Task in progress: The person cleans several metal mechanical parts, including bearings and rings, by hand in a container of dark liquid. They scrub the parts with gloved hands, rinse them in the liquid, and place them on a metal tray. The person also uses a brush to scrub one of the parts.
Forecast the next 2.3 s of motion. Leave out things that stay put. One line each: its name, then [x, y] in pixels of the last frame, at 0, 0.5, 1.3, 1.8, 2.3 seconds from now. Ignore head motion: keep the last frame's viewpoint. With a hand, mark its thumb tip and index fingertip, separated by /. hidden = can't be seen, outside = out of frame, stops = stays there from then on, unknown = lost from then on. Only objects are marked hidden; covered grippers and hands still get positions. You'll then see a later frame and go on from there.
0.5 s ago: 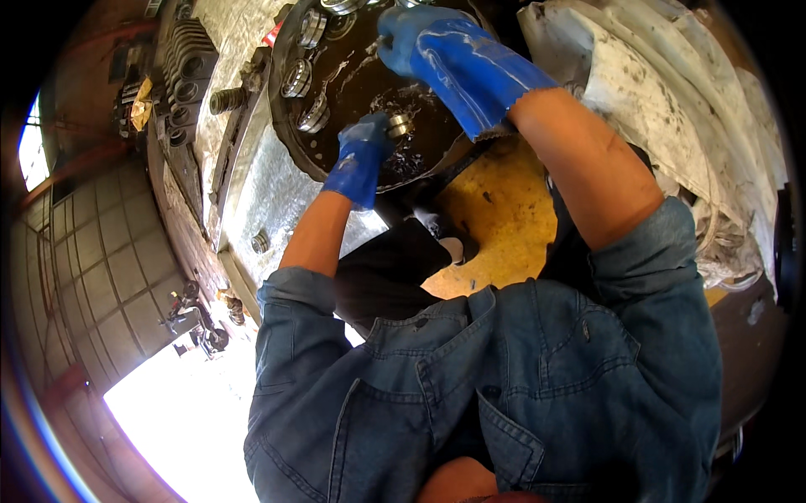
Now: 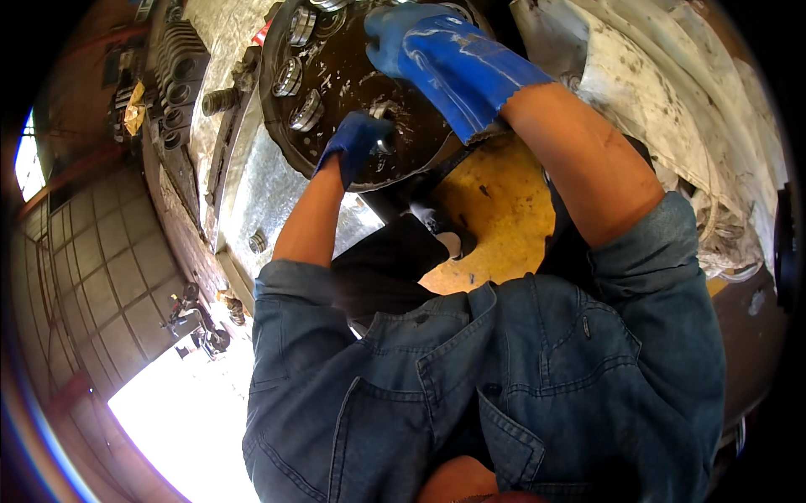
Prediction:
shiny metal bearing: [383, 138] [395, 120] [385, 116] [381, 110] [404, 123]
right hand: [375, 49]/[389, 43] [388, 58]/[397, 58] [383, 56]/[389, 56] [383, 56]/[388, 55] [381, 64]/[384, 47]

